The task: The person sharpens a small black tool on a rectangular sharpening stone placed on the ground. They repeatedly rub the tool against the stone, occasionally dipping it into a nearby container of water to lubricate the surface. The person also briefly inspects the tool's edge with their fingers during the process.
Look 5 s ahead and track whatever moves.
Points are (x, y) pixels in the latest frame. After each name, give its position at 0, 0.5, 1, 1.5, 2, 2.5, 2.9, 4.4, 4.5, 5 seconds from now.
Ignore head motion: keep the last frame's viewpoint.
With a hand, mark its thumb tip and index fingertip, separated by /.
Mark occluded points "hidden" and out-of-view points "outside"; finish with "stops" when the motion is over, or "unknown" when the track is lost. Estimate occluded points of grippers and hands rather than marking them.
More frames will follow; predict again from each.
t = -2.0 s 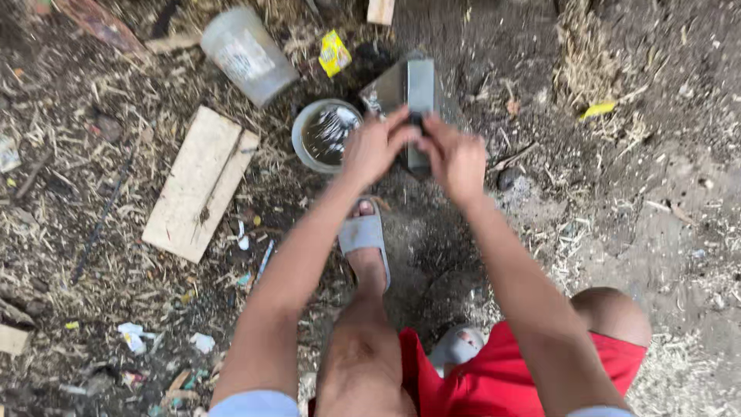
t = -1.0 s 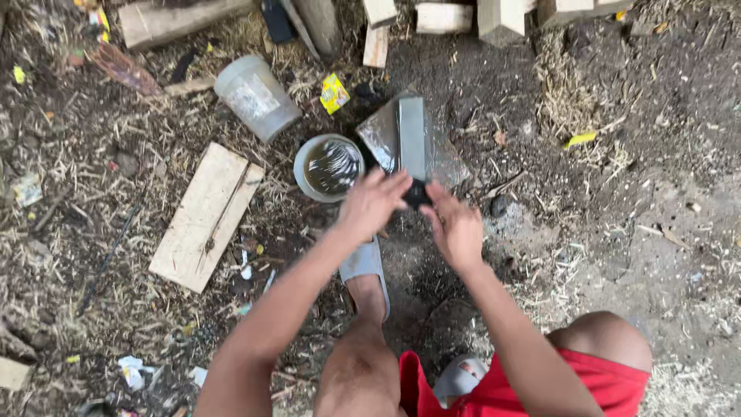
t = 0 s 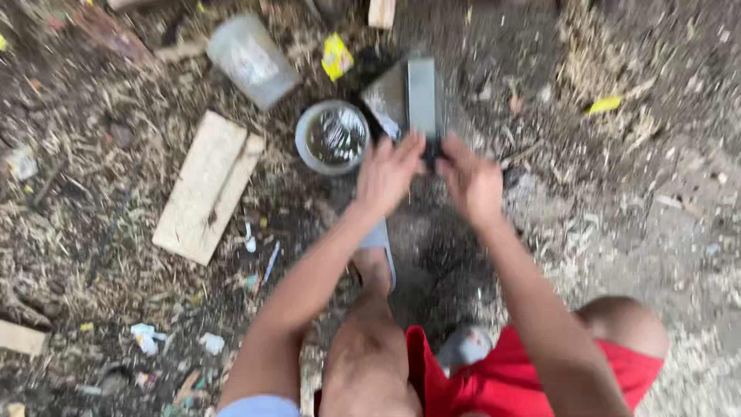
black blade sharpening jig: (431, 152) (434, 118) (434, 89) (433, 79) (431, 111) (425, 184) (431, 126) (435, 124) (442, 87) (439, 110)
left hand: (419, 173)/(419, 143) (431, 137)/(419, 113) (428, 118)/(419, 93) (429, 104)/(421, 79) (426, 129)/(417, 103) (422, 186)/(413, 161) (427, 143)/(417, 120) (428, 141)/(419, 112) (433, 120)/(424, 91) (433, 130)/(425, 102)
right hand: (440, 163)/(447, 138) (432, 133)/(443, 107) (431, 105)/(444, 79) (428, 93)/(443, 67) (426, 126)/(438, 100) (423, 184)/(430, 161) (429, 140)/(437, 115) (450, 134)/(447, 111) (451, 105)/(452, 79) (438, 127)/(448, 99)

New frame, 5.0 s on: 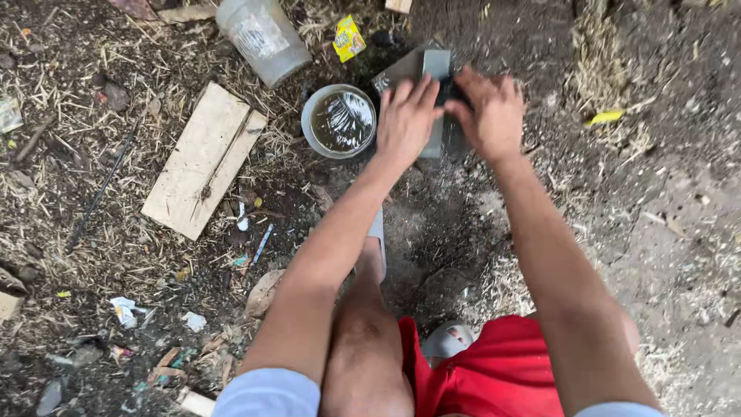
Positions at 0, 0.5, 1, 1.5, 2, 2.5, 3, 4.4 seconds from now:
black blade sharpening jig: (446, 93) (444, 111) (437, 129) (428, 165) (430, 175) (437, 144) (446, 92) (445, 76)
left hand: (439, 113)/(432, 84) (436, 132)/(432, 102) (426, 152)/(425, 120) (425, 172)/(418, 143) (428, 183)/(419, 156) (422, 169)/(422, 138) (441, 108)/(431, 82) (438, 95)/(430, 66)
right hand: (444, 110)/(456, 82) (445, 127)/(456, 101) (440, 147)/(451, 121) (429, 185)/(436, 155) (433, 189)/(441, 161) (439, 160)/(446, 137) (446, 104)/(456, 79) (447, 90)/(457, 64)

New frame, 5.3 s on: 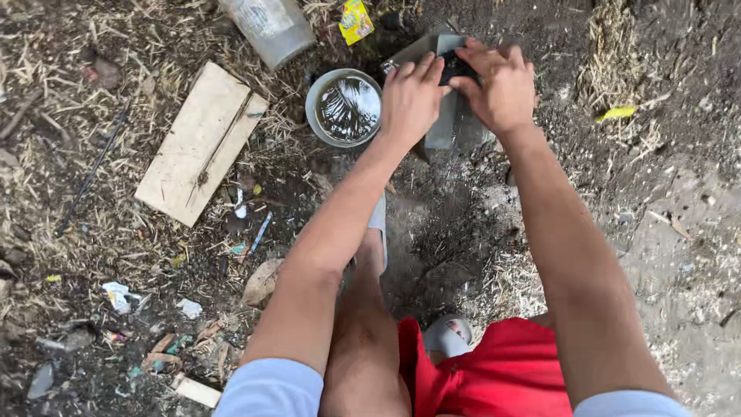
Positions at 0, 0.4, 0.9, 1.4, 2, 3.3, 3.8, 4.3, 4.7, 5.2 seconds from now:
black blade sharpening jig: (453, 67) (433, 93) (440, 94) (439, 85) (354, 134) (439, 123) (495, 141) (499, 166) (483, 166) (442, 137)
left hand: (442, 100)/(435, 70) (427, 110)/(420, 85) (434, 116)/(424, 88) (437, 97)/(423, 70) (346, 148)/(337, 135) (444, 143)/(433, 116) (433, 155)/(438, 123) (411, 126)/(421, 132) (406, 133)/(420, 123) (370, 131)/(393, 118)
right hand: (453, 91)/(464, 63) (438, 105)/(444, 76) (441, 110)/(449, 83) (461, 93)/(466, 62) (456, 210)/(446, 207) (481, 122)/(451, 112) (517, 146)/(506, 143) (527, 171)/(509, 161) (508, 167)/(491, 162) (457, 126)/(469, 123)

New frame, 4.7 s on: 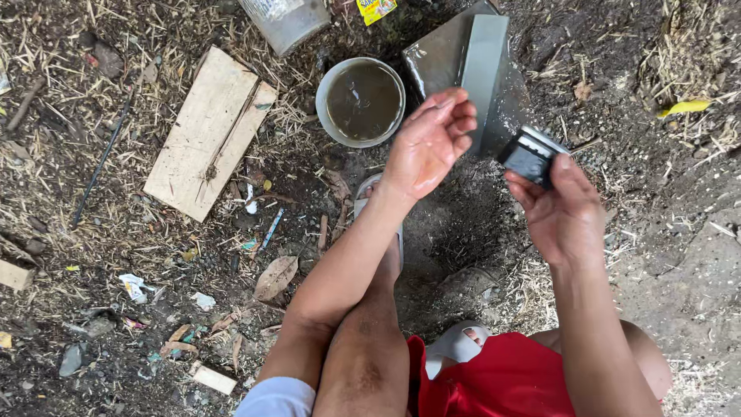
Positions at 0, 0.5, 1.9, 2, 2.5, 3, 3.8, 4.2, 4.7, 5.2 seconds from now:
black blade sharpening jig: (533, 158) (485, 114) (480, 108) stops
left hand: (442, 108)/(460, 96) (398, 104)/(426, 89) (523, 150)/(527, 171) (523, 156)/(528, 173) (502, 104)/(546, 144) (540, 152)/(564, 187) (512, 106)/(532, 123) (459, 77)/(536, 125) (467, 99)/(498, 161) (498, 185)/(508, 168)
right hand: (563, 157)/(542, 149) (505, 101)/(520, 95) (515, 229)/(506, 216) (513, 231)/(505, 220) (523, 217)/(528, 213) (498, 239)/(504, 230) (526, 229)/(526, 223) (551, 202)/(542, 210) (587, 169)/(577, 204) (584, 151)/(562, 177)

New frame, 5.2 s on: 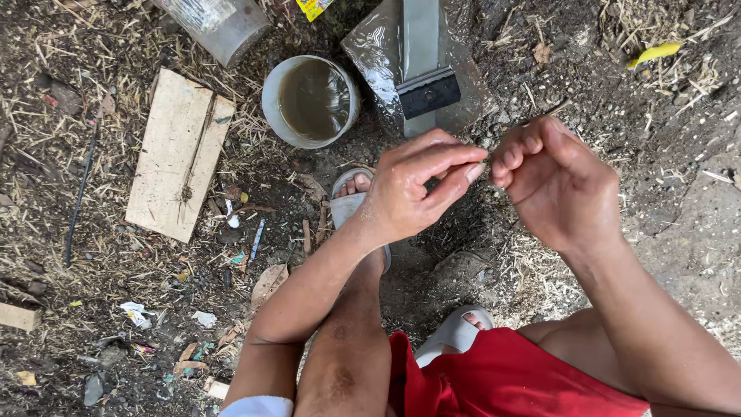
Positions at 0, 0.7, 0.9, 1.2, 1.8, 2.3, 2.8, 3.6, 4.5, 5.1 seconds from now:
left hand: (471, 173)/(478, 154) (429, 154)/(437, 160) (430, 183)/(434, 168) (431, 194)/(424, 181) (419, 155)/(433, 155) (412, 146)/(427, 153) (420, 167)/(433, 162) (411, 133)/(400, 172) (449, 207)/(488, 171) (443, 200)/(485, 167)
right hand: (560, 123)/(540, 156) (437, 239)/(426, 190) (438, 238)/(425, 191) (440, 246)/(430, 199) (439, 229)/(435, 184) (446, 222)/(435, 179) (471, 210)/(434, 179) (510, 169)/(516, 171) (509, 169)/(509, 159) (508, 168)/(503, 162)

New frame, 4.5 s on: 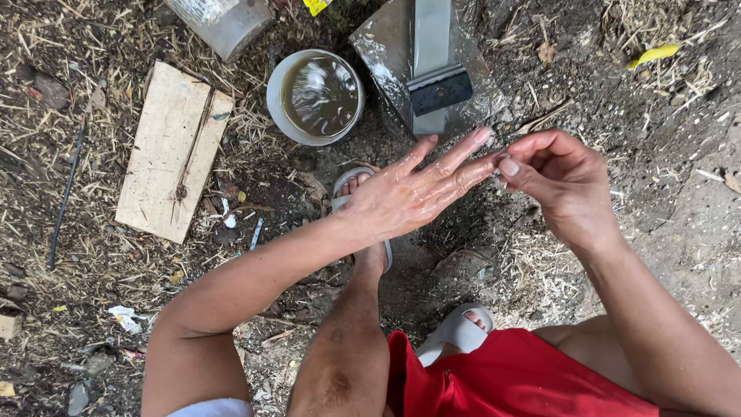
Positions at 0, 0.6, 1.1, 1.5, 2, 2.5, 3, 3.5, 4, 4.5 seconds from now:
black blade sharpening jig: (440, 89) (440, 89) (440, 89) (440, 89) (440, 89) (440, 89) (440, 89) (453, 87) (447, 126) (449, 148)
left hand: (452, 206)/(492, 168) (446, 198)/(489, 164) (347, 106)/(335, 95) (418, 142)/(421, 122) (434, 115)/(444, 98) (436, 119)/(445, 103) (434, 121)/(443, 112) (445, 129)/(437, 66) (431, 151)/(425, 116) (431, 165)/(428, 136)
right hand: (513, 166)/(513, 156) (512, 165)/(506, 159) (480, 129)/(479, 138) (430, 108)/(406, 110) (472, 104)/(457, 102) (475, 113)/(461, 109) (463, 129)/(458, 125) (466, 112)/(473, 51) (462, 149)/(488, 102) (512, 123)/(484, 129)

